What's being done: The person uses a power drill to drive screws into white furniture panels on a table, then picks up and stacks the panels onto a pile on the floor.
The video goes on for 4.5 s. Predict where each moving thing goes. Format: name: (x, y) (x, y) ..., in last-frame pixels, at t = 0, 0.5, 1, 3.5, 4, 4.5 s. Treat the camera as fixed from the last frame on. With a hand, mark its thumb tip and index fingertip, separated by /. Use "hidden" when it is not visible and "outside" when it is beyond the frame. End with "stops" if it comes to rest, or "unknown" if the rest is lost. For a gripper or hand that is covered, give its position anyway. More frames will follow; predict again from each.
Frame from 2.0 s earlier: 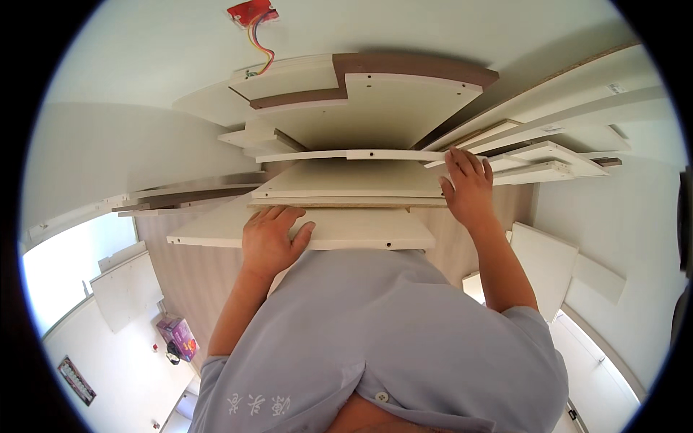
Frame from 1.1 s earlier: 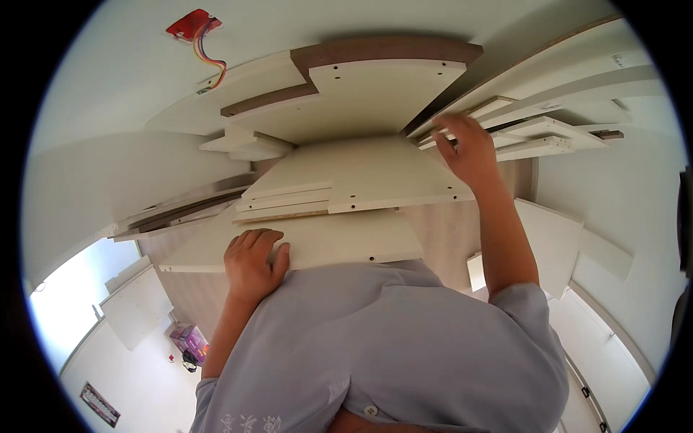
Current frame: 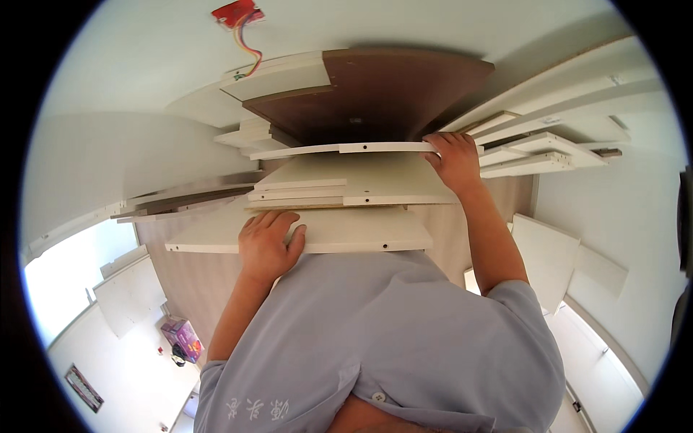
white notched panel: (352, 148) (367, 132) (367, 139) outside outside outside
stack of white drilled panels: (325, 229) (338, 410) stops
left hand: (300, 227)/(294, 219) (281, 176)/(277, 158) (263, 158)/(263, 146) (584, 379)/(651, 332) outside outside
right hand: (424, 155)/(429, 140) (459, 138)/(471, 126) (455, 145)/(464, 136) unknown

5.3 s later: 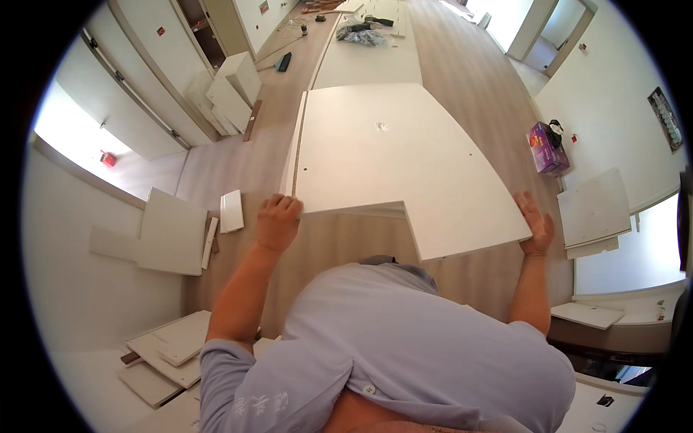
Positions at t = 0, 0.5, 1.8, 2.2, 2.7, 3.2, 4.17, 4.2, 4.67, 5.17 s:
white notched panel: (392, 160) (379, 164) (319, 135) stops
white notched panel: hidden hidden (288, 375) (289, 392) (306, 402) (324, 394) (294, 423) (291, 427) outside outside
left hand: (294, 213)/(298, 207) (285, 242)/(277, 220) (310, 383)/(310, 381) (310, 388)/(298, 395) (336, 411)/(331, 415) (349, 405)/(348, 406) outside outside outside outside
right hand: (550, 213)/(525, 194) (480, 214)/(481, 227) (339, 170)/(339, 168) (336, 197)/(336, 195) (346, 206)/(347, 205) (326, 212)/(324, 210) (266, 304)/(256, 302) (251, 318)/(238, 317) outside unknown

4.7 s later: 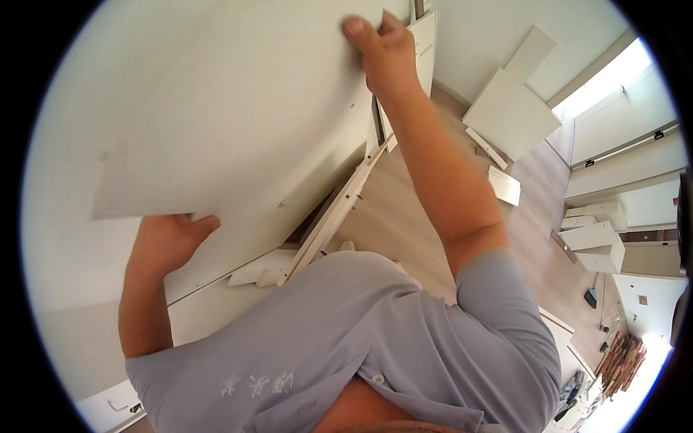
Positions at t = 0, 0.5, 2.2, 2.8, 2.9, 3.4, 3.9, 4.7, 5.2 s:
white notched panel: (254, 130) (291, 92) outside outside (441, 429) outside outside (482, 390) (457, 359)
left hand: (210, 220)/(203, 192) (173, 208)/(153, 164) outside (484, 375)/(493, 387) (461, 368)/(466, 374) (541, 326)/(557, 326) (572, 329)/(567, 327) (526, 317)/(521, 296) (478, 289)/(476, 267)

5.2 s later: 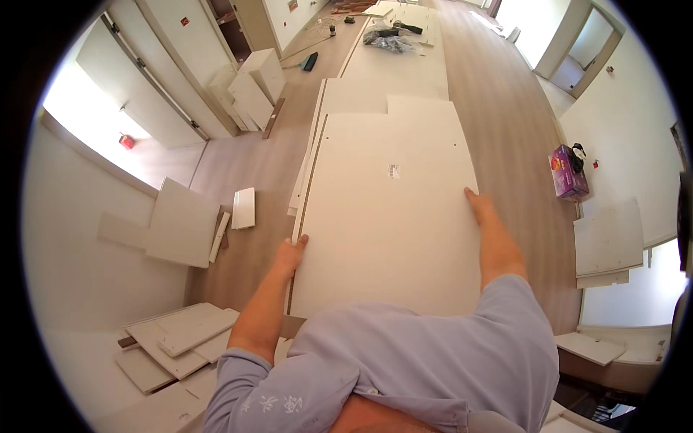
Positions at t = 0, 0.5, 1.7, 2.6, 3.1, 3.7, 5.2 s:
white notched panel: (388, 206) (387, 196) (377, 170) (359, 136) (358, 139) (359, 144) (386, 166)
stack of white drilled panels: hidden hidden (285, 393) (320, 391) (316, 401) (324, 408) outside
left hand: (305, 234)/(292, 241) (300, 265)/(300, 272) (220, 413)/(215, 417) (342, 400)/(343, 394) (333, 424)/(337, 421) outside outside
right hand: (464, 189)/(477, 198) (472, 245)/(473, 236) (396, 228)/(398, 207) (361, 201)/(360, 190) (364, 206)/(361, 195) (364, 213)/(360, 201) (432, 235)/(429, 222)

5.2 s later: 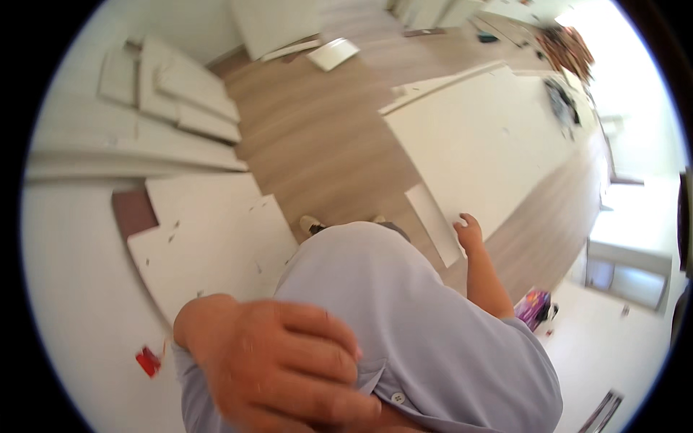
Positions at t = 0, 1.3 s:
left hand: outside (447, 222)/(452, 192)
right hand: (455, 225)/(461, 216) (449, 335)/(446, 335)

